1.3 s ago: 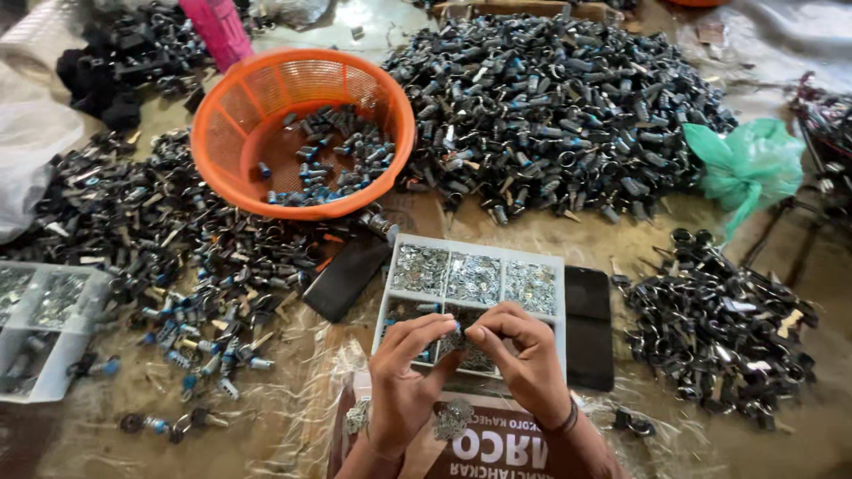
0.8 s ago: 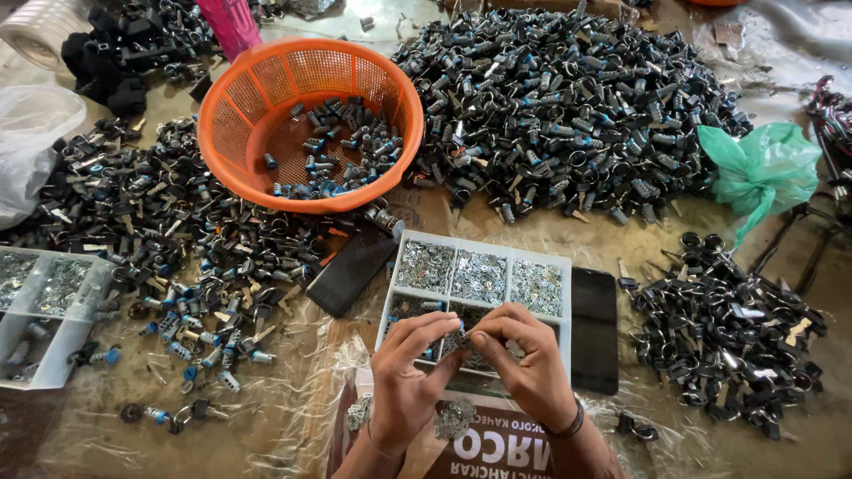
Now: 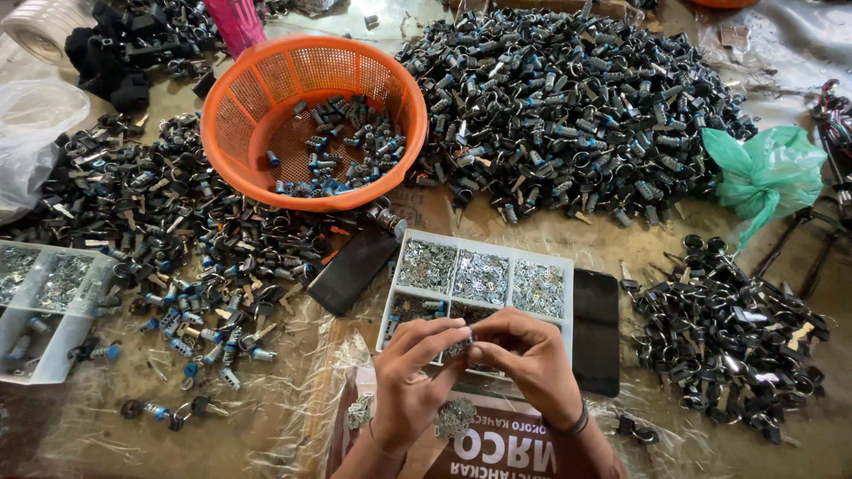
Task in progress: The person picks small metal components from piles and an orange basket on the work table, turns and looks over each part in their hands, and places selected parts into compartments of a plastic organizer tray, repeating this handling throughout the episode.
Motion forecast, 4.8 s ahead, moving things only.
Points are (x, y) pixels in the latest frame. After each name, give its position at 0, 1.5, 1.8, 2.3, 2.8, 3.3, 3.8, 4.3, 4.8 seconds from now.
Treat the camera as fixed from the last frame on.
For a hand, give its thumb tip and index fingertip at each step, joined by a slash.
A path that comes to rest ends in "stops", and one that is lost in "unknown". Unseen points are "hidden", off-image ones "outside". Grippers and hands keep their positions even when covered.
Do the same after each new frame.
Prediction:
right hand: (477, 348)/(474, 339) (485, 324)/(487, 315) (490, 331)/(486, 331) (481, 326)/(485, 306) (484, 327)/(485, 321) (484, 338)/(482, 333) (488, 334)/(491, 316) (484, 333)/(482, 318) (490, 323)/(491, 318)

